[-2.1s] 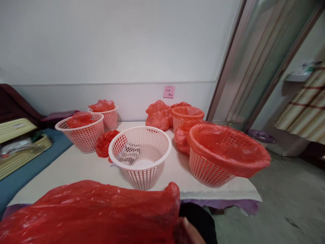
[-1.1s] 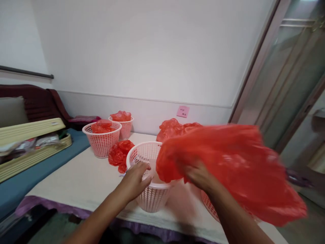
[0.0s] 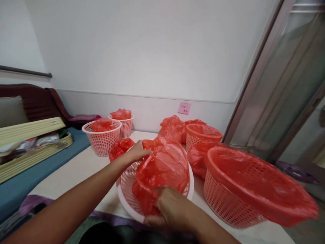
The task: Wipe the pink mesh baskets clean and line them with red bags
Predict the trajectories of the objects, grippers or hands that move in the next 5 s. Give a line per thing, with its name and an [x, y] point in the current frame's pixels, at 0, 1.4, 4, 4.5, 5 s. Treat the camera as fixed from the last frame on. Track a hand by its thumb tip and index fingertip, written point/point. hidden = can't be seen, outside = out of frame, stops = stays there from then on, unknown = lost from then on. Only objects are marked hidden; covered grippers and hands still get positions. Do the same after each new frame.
pale pink mesh basket: [154, 186] [153, 189] [141, 190] [138, 191] [150, 181]
red plastic bag: [161, 173] [144, 183] [140, 183] [139, 183] [148, 176]
right hand: [147, 219]/[159, 212] [156, 230]/[155, 230] [143, 233]/[145, 232] [142, 235]/[144, 234] [157, 215]/[155, 216]

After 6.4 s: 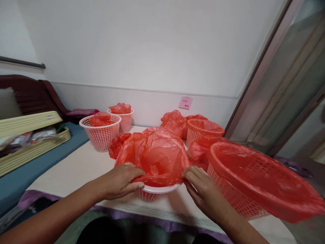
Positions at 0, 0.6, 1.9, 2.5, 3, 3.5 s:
pale pink mesh basket: [152, 178] [152, 178] [158, 180] [158, 180] [159, 185] [161, 180]
red plastic bag: [154, 159] [155, 159] [161, 162] [161, 178] [161, 183] [164, 180]
left hand: [144, 186]/[142, 182] [132, 176]/[140, 176] [132, 184]/[143, 182] [113, 165]/[121, 167] [120, 174]/[120, 175] [124, 179]/[129, 173]
right hand: [186, 180]/[182, 183] [185, 185]/[179, 184] [188, 176]/[188, 174] [193, 196]/[186, 190] unknown

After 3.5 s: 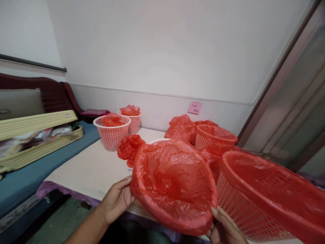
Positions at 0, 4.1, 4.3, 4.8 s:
pale pink mesh basket: [172, 184] [172, 198] [169, 199] [165, 200]
red plastic bag: [174, 184] [170, 200] [168, 199] [164, 200]
right hand: [208, 207]/[204, 198] [202, 173]/[199, 172] [199, 174]/[196, 172] [196, 175]/[193, 175]

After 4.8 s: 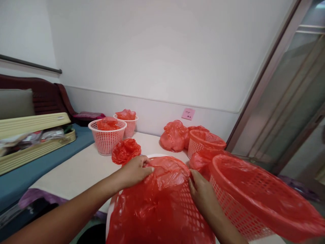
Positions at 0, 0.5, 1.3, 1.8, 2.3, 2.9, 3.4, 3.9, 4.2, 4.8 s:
pale pink mesh basket: [160, 203] [157, 205] [155, 205] [153, 203] [161, 200] [163, 198] [165, 197] [162, 192] [162, 186] [161, 180]
red plastic bag: [160, 202] [158, 203] [156, 200] [156, 201] [162, 199] [163, 196] [165, 194] [165, 186] [165, 181] [166, 171]
left hand: [155, 167]/[150, 170] [158, 171]/[154, 177] [152, 156]/[149, 160] [149, 153]/[141, 156] [140, 154]/[139, 158] [128, 159]/[131, 161] [127, 168]/[128, 172] [129, 163]/[131, 166] [130, 168]/[130, 170] [135, 168]/[135, 170]
right hand: [189, 178]/[186, 178] [187, 177]/[184, 179] [186, 178]/[183, 178] [185, 177]/[183, 179] [188, 175]/[186, 176] [188, 174]/[186, 175] [188, 171]/[187, 173] [190, 169]/[191, 173] [190, 168]/[192, 174] [190, 163]/[191, 170]

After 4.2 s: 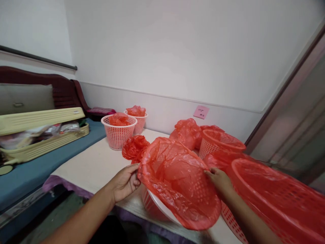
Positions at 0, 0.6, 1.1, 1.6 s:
pale pink mesh basket: [175, 187] [173, 180] [174, 179] [171, 177]
red plastic bag: [179, 182] [179, 171] [179, 169] [173, 167]
left hand: [143, 165]/[143, 167] [148, 166]/[148, 167] [149, 170]/[152, 173] [146, 171]/[147, 168]
right hand: [205, 170]/[208, 177] [205, 165]/[206, 173] [202, 165]/[201, 168] [207, 170]/[203, 168]

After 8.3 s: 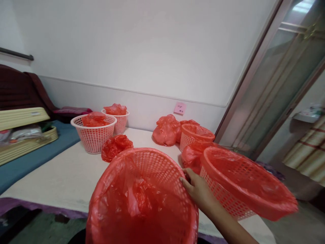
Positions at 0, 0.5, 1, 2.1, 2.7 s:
pale pink mesh basket: [144, 200] [165, 185] [160, 181] [157, 181] [153, 181]
red plastic bag: [142, 202] [162, 188] [158, 184] [156, 182] [152, 182]
right hand: [181, 178]/[179, 177] [183, 167]/[183, 168] [178, 165]/[179, 165] [175, 158]/[177, 162] [177, 158]/[177, 161]

